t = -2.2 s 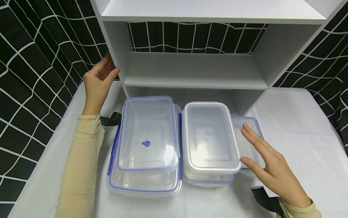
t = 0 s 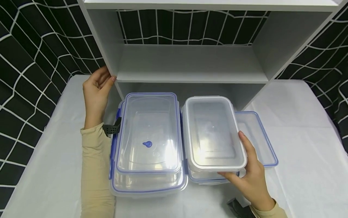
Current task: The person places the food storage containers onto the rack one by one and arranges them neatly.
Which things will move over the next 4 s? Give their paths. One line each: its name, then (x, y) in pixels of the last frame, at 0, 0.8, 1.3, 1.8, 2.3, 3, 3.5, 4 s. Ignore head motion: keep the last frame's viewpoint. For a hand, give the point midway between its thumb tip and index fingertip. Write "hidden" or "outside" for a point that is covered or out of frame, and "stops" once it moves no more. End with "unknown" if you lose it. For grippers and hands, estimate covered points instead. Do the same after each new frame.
clear container with white lid: (214, 134) (215, 135) (220, 133) (226, 130) (231, 129) (253, 105) (263, 67) (278, 8)
right hand: (233, 149) (233, 150) (239, 148) (246, 145) (254, 141) (281, 128) unknown

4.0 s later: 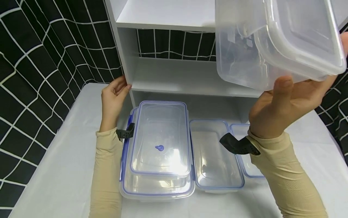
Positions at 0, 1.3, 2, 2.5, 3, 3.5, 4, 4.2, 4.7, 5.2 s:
clear container with white lid: (280, 33) (192, 8) (177, 7) (163, 4) (153, 4) (148, 4) (148, 5) (148, 12) stops
right hand: (308, 62) (213, 8) (204, 14) (192, 9) (181, 7) (177, 4) (178, 6) (178, 10) (198, 41) (233, 82)

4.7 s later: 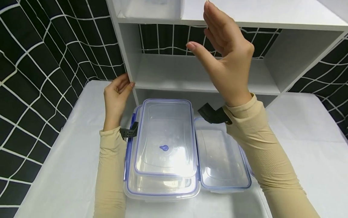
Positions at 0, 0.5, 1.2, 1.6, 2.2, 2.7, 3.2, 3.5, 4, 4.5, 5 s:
small clear container with blue-rimmed lid: (262, 147) (262, 147) (262, 147) (262, 147) (262, 147) (262, 147) (264, 147) (265, 147) (266, 146) (268, 145) (269, 143)
right hand: (204, 35) (241, 79) (280, 115) (292, 133) (274, 154) (272, 161) (270, 162) (271, 162) (271, 161) (272, 160) (274, 159)

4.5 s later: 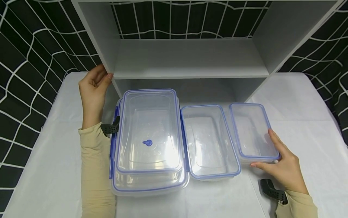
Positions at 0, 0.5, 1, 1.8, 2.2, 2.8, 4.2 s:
small clear container with blue-rimmed lid: (254, 132) (255, 130) (258, 127) (269, 119) (277, 115) (291, 100) (291, 32)
right hand: (260, 145) (262, 143) (265, 142) (273, 138) (283, 135) (290, 125) (278, 83)

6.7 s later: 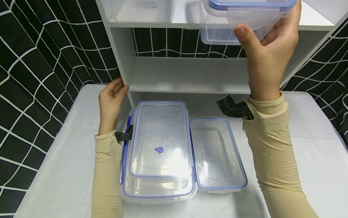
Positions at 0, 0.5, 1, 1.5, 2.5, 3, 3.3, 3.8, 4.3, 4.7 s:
small clear container with blue-rimmed lid: (246, 12) (244, 12) (235, 9) (227, 7) (219, 10) (216, 9) (215, 9) (212, 21) stops
right hand: (256, 15) (248, 18) (244, 20) (237, 19) (238, 20) (235, 18) (233, 19) (242, 33) (230, 83) (199, 121)

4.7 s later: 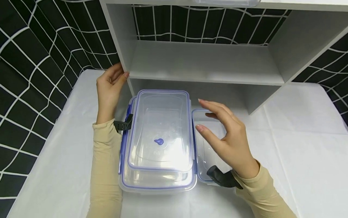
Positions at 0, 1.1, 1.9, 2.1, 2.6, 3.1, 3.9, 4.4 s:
right hand: (204, 113) (196, 135) (188, 146) (188, 147) (190, 144) (190, 141) stops

